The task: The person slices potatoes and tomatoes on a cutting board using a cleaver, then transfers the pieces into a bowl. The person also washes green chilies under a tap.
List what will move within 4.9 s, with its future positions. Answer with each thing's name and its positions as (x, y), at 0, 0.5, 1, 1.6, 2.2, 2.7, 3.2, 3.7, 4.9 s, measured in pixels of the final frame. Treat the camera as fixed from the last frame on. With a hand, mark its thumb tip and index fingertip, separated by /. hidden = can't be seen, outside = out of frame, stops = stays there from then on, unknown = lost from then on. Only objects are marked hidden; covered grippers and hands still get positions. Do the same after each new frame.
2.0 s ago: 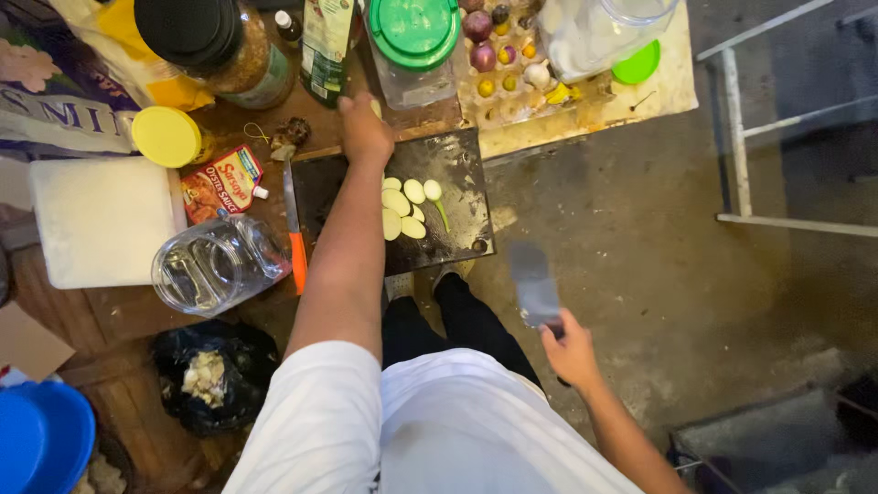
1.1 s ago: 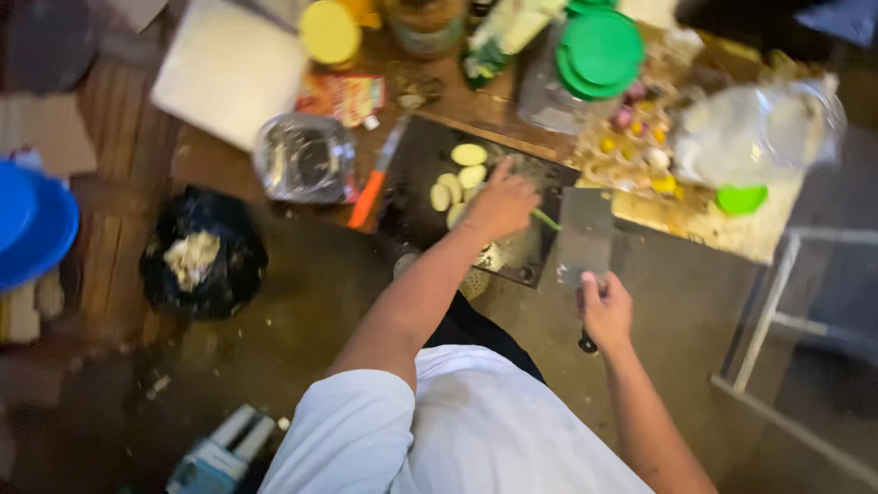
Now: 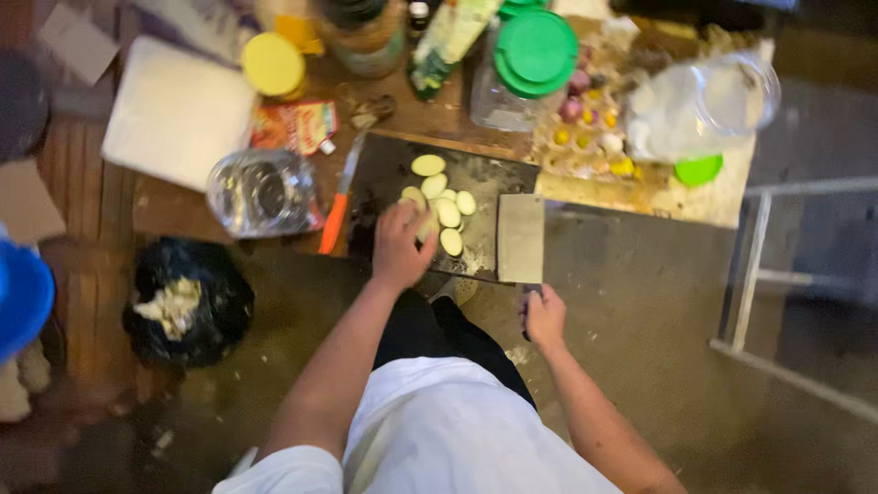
steel cleaver with black handle: (521, 243) (477, 244) (427, 242) (512, 256) (814, 410) outside outside outside outside
pile of pale vegetable slices: (439, 211) (442, 224) (439, 202) (526, 202) (810, 352) outside outside outside outside
left hand: (433, 232)/(430, 210) (460, 244)/(456, 190) (449, 224)/(451, 185) (545, 242)/(563, 198) (866, 419)/outside outside outside outside outside
right hand: (531, 293)/(525, 291) (468, 294)/(466, 290) (413, 264)/(411, 269) (486, 278)/(485, 282) (778, 418)/(763, 416) outside outside outside outside

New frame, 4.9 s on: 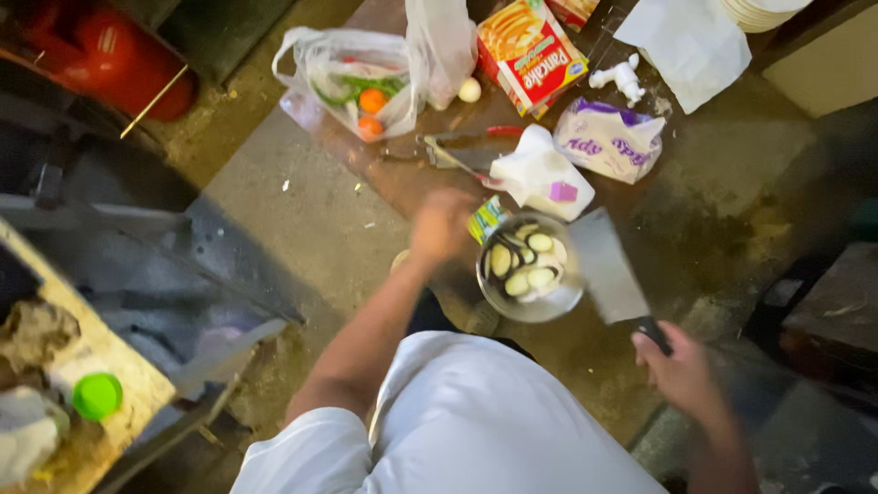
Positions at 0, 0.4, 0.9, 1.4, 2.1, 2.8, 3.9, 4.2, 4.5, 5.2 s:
steel cleaver with black handle: (610, 272) (621, 279) (588, 255) (558, 231) (596, 278) (474, 169) outside outside outside outside
red tomato: (372, 100) (375, 99) hidden hidden hidden (261, 263) outside outside outside outside
red tomato: (370, 126) (370, 126) (370, 126) (371, 121) (374, 131) (251, 226) outside outside outside outside
left hand: (463, 212)/(466, 201) (374, 119)/(373, 90) (355, 91)/(361, 97) (374, 135)/(360, 109) (373, 140)/(370, 133) (225, 239)/(230, 213) outside outside outside outside
right hand: (640, 341)/(638, 341) (605, 341)/(608, 347) (559, 313)/(560, 319) (535, 296)/(533, 298) (576, 349)/(573, 352) (500, 243)/(497, 240) outside outside outside outside

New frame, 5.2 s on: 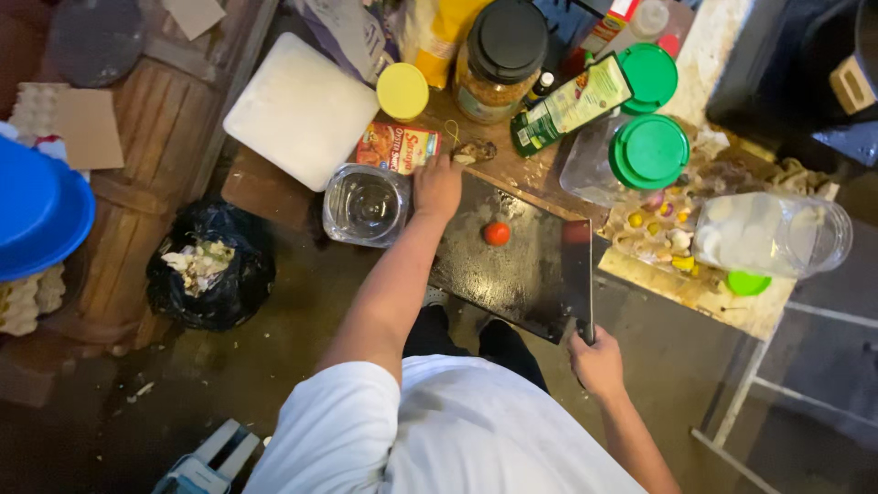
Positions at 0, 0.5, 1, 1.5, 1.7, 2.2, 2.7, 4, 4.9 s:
steel cleaver with black handle: (579, 274) (610, 284) (576, 269) (574, 266) (574, 258) (551, 265) (566, 303) (550, 250) (551, 276)
red tomato: (452, 270) (429, 190) stops
red tomato: (497, 233) (497, 233) (515, 266) stops
left hand: (455, 172)/(458, 165) (494, 250)/(493, 223) (521, 289)/(519, 256) (527, 292)/(519, 278) (541, 302)/(524, 288) (584, 325)/(503, 283) (419, 315)/(375, 312) (447, 350)/(432, 339) (518, 272)/(515, 264)
right hand: (572, 333)/(575, 346) (588, 329)/(597, 319) (607, 306)/(607, 293) (607, 302)/(602, 285) (601, 301)/(589, 294) (587, 309)/(571, 302) (613, 332)/(599, 329) (570, 274)/(569, 275) (585, 305)/(580, 284)

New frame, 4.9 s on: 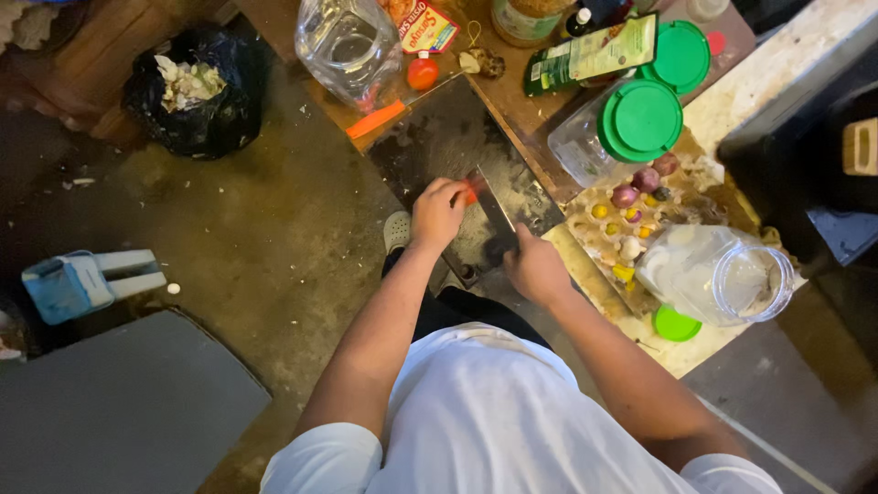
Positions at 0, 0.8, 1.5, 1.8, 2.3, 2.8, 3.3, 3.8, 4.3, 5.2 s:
steel cleaver with black handle: (494, 210) (489, 193) (470, 170) (475, 175) (484, 190) (483, 193) (489, 195) (496, 188) (485, 197) (467, 193)
left hand: (465, 193)/(467, 185) (471, 194)/(471, 188) (472, 212)/(466, 189) (473, 205)/(466, 182) (473, 212)/(450, 188) (405, 170)/(383, 156) (463, 225)/(475, 188) (466, 223)/(472, 199) (460, 223)/(465, 208) (459, 221)/(462, 210)
right hand: (510, 253)/(516, 233) (507, 232)/(516, 209) (483, 215)/(495, 199) (488, 222)/(495, 202) (497, 232)/(507, 209) (501, 233)/(511, 210) (499, 225)/(505, 198) (509, 222)/(511, 186) (508, 228)/(505, 201) (490, 229)/(491, 203)

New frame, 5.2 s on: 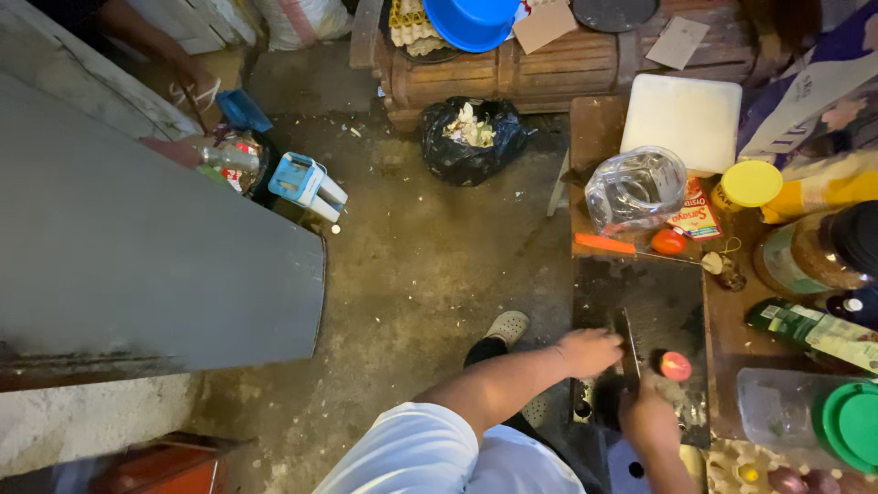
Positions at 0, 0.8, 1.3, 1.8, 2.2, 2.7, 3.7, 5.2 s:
steel cleaver with black handle: (628, 349) (626, 355) (620, 323) (620, 331) (620, 366) (613, 344) (610, 354) (630, 353)
tomato half: (674, 366) (674, 366) (674, 366) (674, 366) (674, 366) (674, 366) (674, 366) (594, 321)
left hand: (603, 363)/(611, 357) (602, 363)/(608, 360) (595, 362)/(606, 355) (596, 359)/(604, 354) (597, 363)/(604, 359) (585, 363)/(596, 357) (588, 361)/(591, 359) (588, 335)/(601, 310)
right hand: (626, 393)/(642, 374) (622, 398)/(640, 375) (612, 359)/(626, 355) (612, 372)/(622, 363) (621, 412)/(633, 392) (611, 390)/(626, 377) (605, 397)/(617, 383) (635, 396)/(647, 391)

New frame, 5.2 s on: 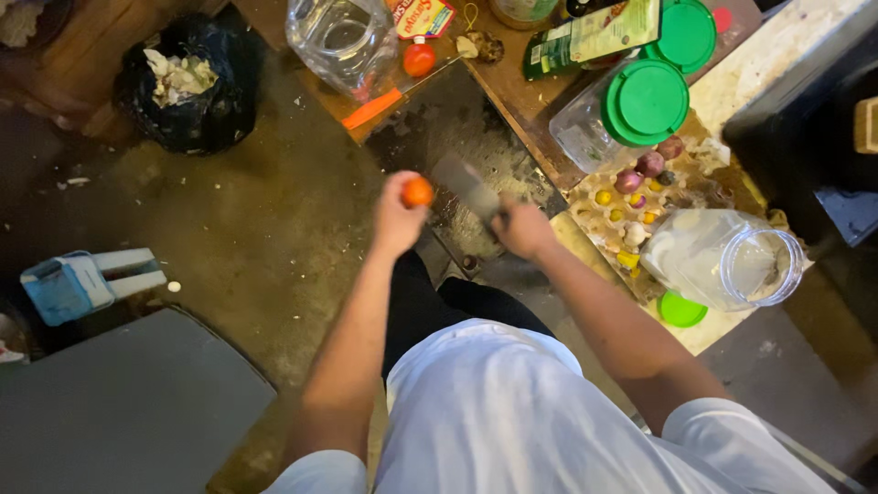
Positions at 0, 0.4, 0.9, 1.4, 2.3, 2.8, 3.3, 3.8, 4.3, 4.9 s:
steel cleaver with black handle: (466, 189) (466, 189) (459, 178) (436, 177) (454, 205) (448, 205) (448, 207) (448, 209) (438, 186) (524, 193)
tomato half: (417, 192) (451, 199) hidden hidden (449, 200) (447, 201) (448, 200) (447, 201) (448, 204) (466, 188)
left hand: (424, 206)/(415, 176) (456, 215)/(460, 206) (456, 214)/(460, 207) (446, 215)/(448, 209) (442, 223)/(448, 213) (441, 222)/(450, 215) (441, 229)/(440, 230) (440, 227)/(447, 218) (440, 225)/(444, 218) (458, 197)/(455, 191)
right hand: (495, 220)/(501, 207) (499, 223)/(497, 209) (486, 215)/(491, 206) (467, 214)/(470, 204) (485, 241)/(481, 225) (475, 240)/(476, 228) (478, 247)/(476, 227) (477, 254)/(480, 237) (464, 227)/(470, 214) (532, 249)/(538, 216)

